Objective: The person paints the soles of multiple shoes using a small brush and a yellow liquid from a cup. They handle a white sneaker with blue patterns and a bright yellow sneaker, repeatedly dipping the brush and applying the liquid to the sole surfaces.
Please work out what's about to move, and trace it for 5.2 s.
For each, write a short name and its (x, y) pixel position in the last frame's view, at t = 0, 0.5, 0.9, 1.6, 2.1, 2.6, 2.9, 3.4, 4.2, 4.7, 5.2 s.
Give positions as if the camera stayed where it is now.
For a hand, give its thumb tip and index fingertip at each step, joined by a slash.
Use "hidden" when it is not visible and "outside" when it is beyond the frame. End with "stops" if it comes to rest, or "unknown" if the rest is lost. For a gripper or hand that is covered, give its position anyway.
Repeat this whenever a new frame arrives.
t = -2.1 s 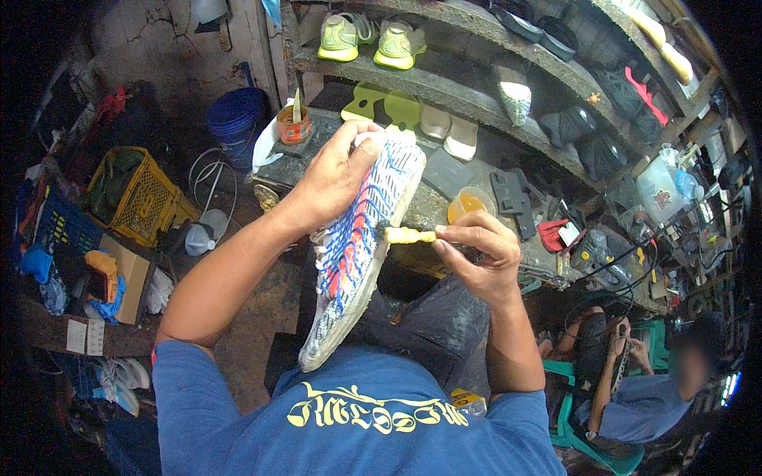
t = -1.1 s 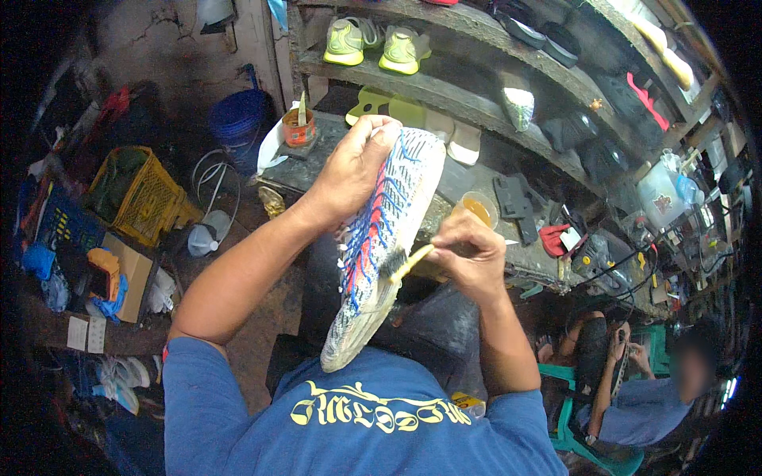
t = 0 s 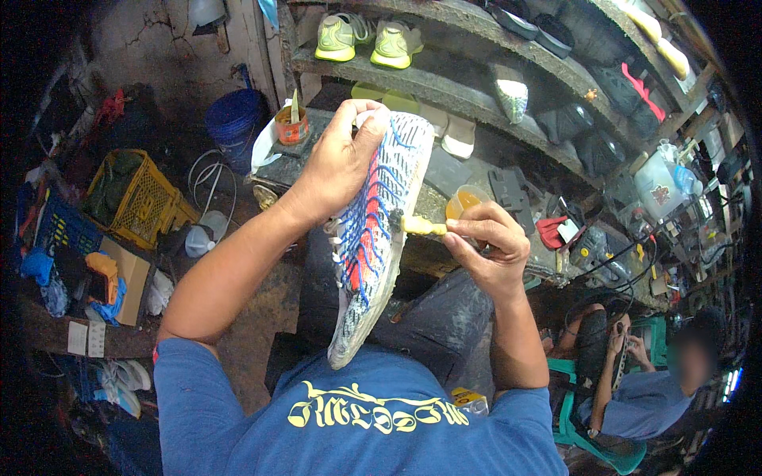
white sneaker with blue and red pattern: (377, 232) (380, 224) (387, 228) (388, 224) (384, 221) (299, 212) (293, 219) (384, 188) (449, 216) (462, 207) (494, 219)
small yellow-handled brush: (426, 226) (419, 251) (437, 269) (429, 252) (419, 270) (490, 204) (490, 203) (492, 205) (483, 239) (535, 245) (556, 267)
left hand: (382, 115)/(378, 113) (378, 105)/(380, 105) (391, 100)/(385, 102) (398, 100)/(392, 105) (388, 99)/(386, 108) (275, 108)/(308, 116) (270, 136)/(304, 142) (376, 113)/(376, 119) (462, 123)/(455, 118) (502, 121)/(499, 113) (543, 125)/(539, 122)
right hand: (445, 238)/(451, 225) (437, 258)/(441, 243) (439, 256)/(450, 238) (445, 258)/(450, 239) (434, 271)/(440, 255) (511, 219)/(512, 217) (506, 217)/(512, 216) (502, 225)/(500, 227) (495, 256)/(498, 241) (537, 266)/(542, 257) (557, 293)/(563, 281)

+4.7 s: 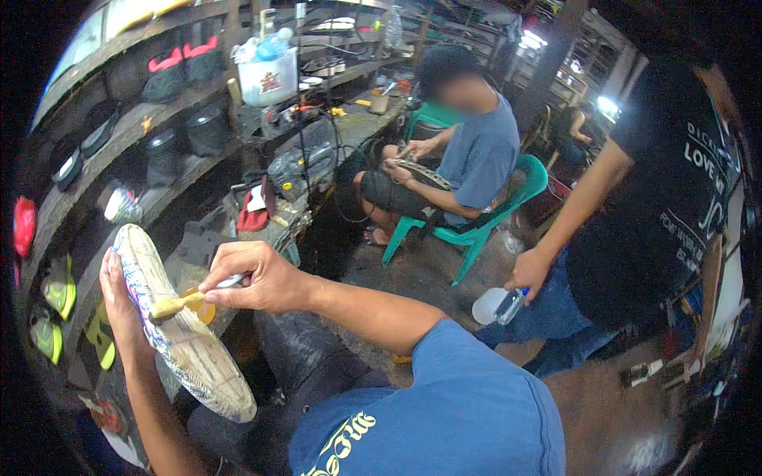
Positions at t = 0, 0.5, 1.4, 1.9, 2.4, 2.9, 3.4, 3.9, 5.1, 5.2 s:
white sneaker with blue and red pattern: (174, 324) (184, 304) (206, 276) (214, 261) (219, 256) (219, 260) (216, 256) (202, 258) (181, 348) (172, 358)
small yellow-handled brush: (190, 300) (205, 293) (230, 256) (244, 235) (250, 248) (246, 268) (254, 281) (270, 317) (161, 325) (172, 367)
left hand: (112, 260)/(114, 247) (117, 229)/(125, 217) (135, 195)/(140, 187) (155, 173)/(151, 166) (161, 171)/(153, 171) (162, 177)/(172, 179) (160, 176)/(177, 183) (149, 184)/(167, 196) (154, 273)/(155, 247) (148, 298)/(146, 253)
right hand: (210, 303)/(205, 293) (232, 297)/(224, 286) (258, 263)/(251, 253) (270, 242)/(263, 230) (272, 252)/(267, 241) (270, 266)/(265, 255) (277, 273)/(272, 262) (289, 293)/(279, 284) (185, 306)/(175, 303) (194, 341)/(181, 343)

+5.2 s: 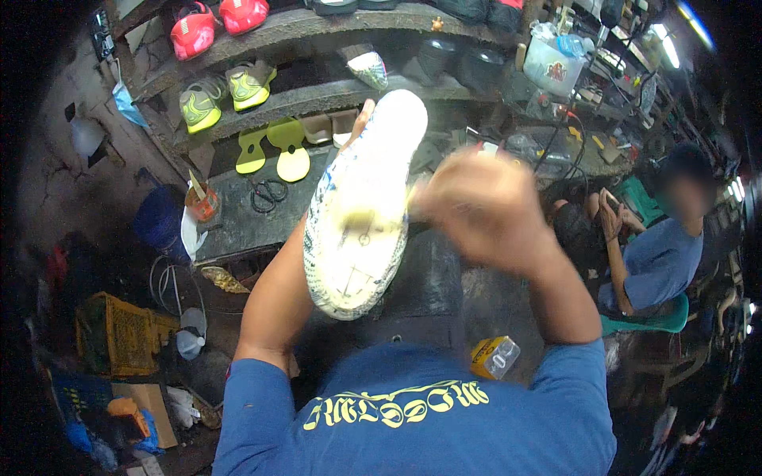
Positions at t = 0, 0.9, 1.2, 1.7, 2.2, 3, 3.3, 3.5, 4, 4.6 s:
white sneaker with blue and red pattern: (362, 208) (280, 245) (276, 268) (306, 279) (298, 273) (293, 290) (253, 280) (261, 282) (223, 228) (220, 261)
small yellow-handled brush: (381, 214) (407, 151) (395, 171) (366, 206) (318, 278) (326, 233) (380, 143) (350, 194) (348, 195) (262, 324)
left hand: (390, 147)/(415, 115) (272, 175)/(323, 179) (250, 197)/(300, 201) (283, 208)/(307, 200) (280, 215)/(308, 203) (273, 220)/(303, 210) (266, 235)/(306, 227) (271, 244)/(317, 238) (223, 252)/(228, 231) (212, 263)/(228, 246)
right hand: (425, 213)/(419, 204) (433, 160)/(432, 155) (415, 177)/(417, 177) (397, 213)/(390, 208) (356, 272)/(343, 267) (350, 242)/(335, 236) (369, 186)/(370, 152) (336, 252)/(325, 211) (319, 241)/(326, 209) (291, 288)/(276, 293)

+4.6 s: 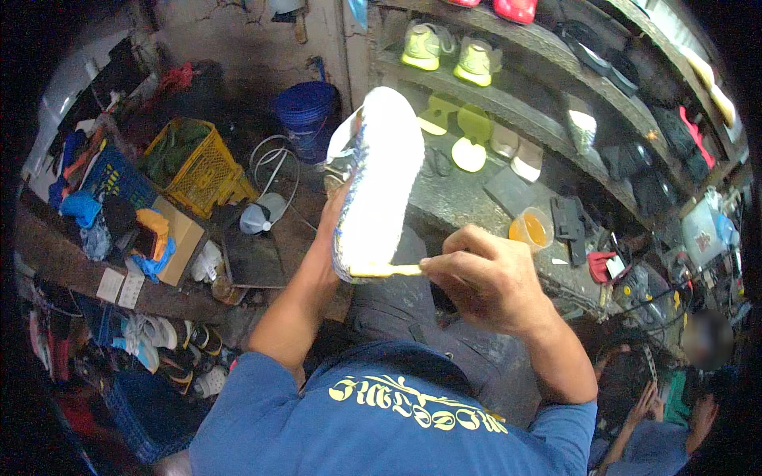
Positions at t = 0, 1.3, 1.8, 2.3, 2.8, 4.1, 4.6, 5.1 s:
white sneaker with blue and red pattern: (376, 186) (485, 130) (528, 89) (532, 96) stops
small yellow-handled brush: (391, 270) (520, 258) (541, 298) (541, 305) (547, 304) (555, 234) (553, 229) (547, 225)
grey sneaker with neon yellow sole: (477, 61) (477, 61) (477, 61) (477, 61) (474, 63) (365, 264) (365, 255) (377, 250)
left hand: (367, 181)/(388, 178) (455, 186)/(446, 166) (527, 106)/(506, 83) (529, 118)/(510, 85) (488, 66)/(453, 37) (349, 246)/(354, 213) (354, 292)/(349, 228) (379, 294)/(364, 225)
right hand: (441, 261)/(430, 256) (467, 245)/(485, 218) (512, 281)/(523, 268) (510, 291)/(520, 278) (514, 291)/(523, 280) (566, 262)/(567, 253) (564, 251)/(566, 249) (552, 250)/(553, 250)

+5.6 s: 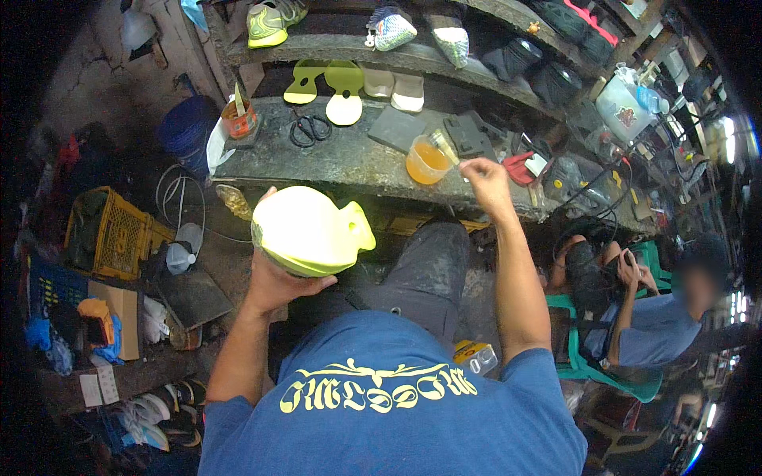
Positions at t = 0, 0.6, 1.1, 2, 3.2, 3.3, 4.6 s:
small yellow-handled brush: (448, 149) (384, 215) (399, 242) (395, 267) (386, 179) (382, 180) (385, 235)
grey sneaker with neon yellow sole: (310, 232) (338, 228) (315, 205) (286, 187) (281, 207) stops
left hand: (331, 282)/(284, 200) (356, 256)/(313, 189) (328, 250)/(317, 229) (301, 248)/(307, 254) (315, 226)/(296, 181) (311, 231)/(293, 183) (289, 270)/(313, 278)
right hand: (462, 167)/(463, 168) (418, 237)/(412, 227) (431, 255)/(430, 237) (438, 256)/(434, 241) (416, 230)/(416, 201) (417, 231)/(414, 203) (428, 244)/(424, 230)

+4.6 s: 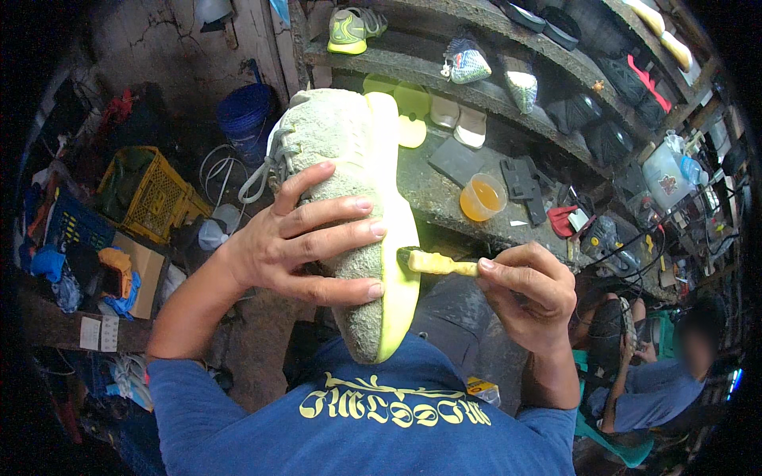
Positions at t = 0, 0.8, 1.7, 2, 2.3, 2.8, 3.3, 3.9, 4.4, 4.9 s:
small yellow-handled brush: (443, 264) (446, 285) (451, 280) (451, 287) (451, 302) (447, 298) (456, 287) (462, 283) (467, 290) (471, 291)
grey sneaker with neon yellow sole: (351, 217) (354, 214) (359, 218) (361, 218) (364, 219) (372, 221) (366, 218) (372, 215) (385, 221) (400, 233)
left hand: (346, 278)/(374, 291) (345, 276)/(378, 287) (347, 292)/(379, 299) (348, 281)/(382, 291) (348, 271)/(382, 281) (357, 266)/(389, 273) (354, 264)/(390, 270) (363, 259)/(399, 258) (370, 273)/(406, 238) (392, 289)/(423, 211)
right hand: (479, 280)/(481, 267) (490, 291)/(490, 276) (496, 293)/(489, 269) (497, 296)/(489, 275) (495, 307)/(489, 288) (453, 291)/(468, 278) (486, 294)/(487, 277) (493, 288)/(496, 272) (495, 292)/(501, 274) (493, 287)/(504, 268)

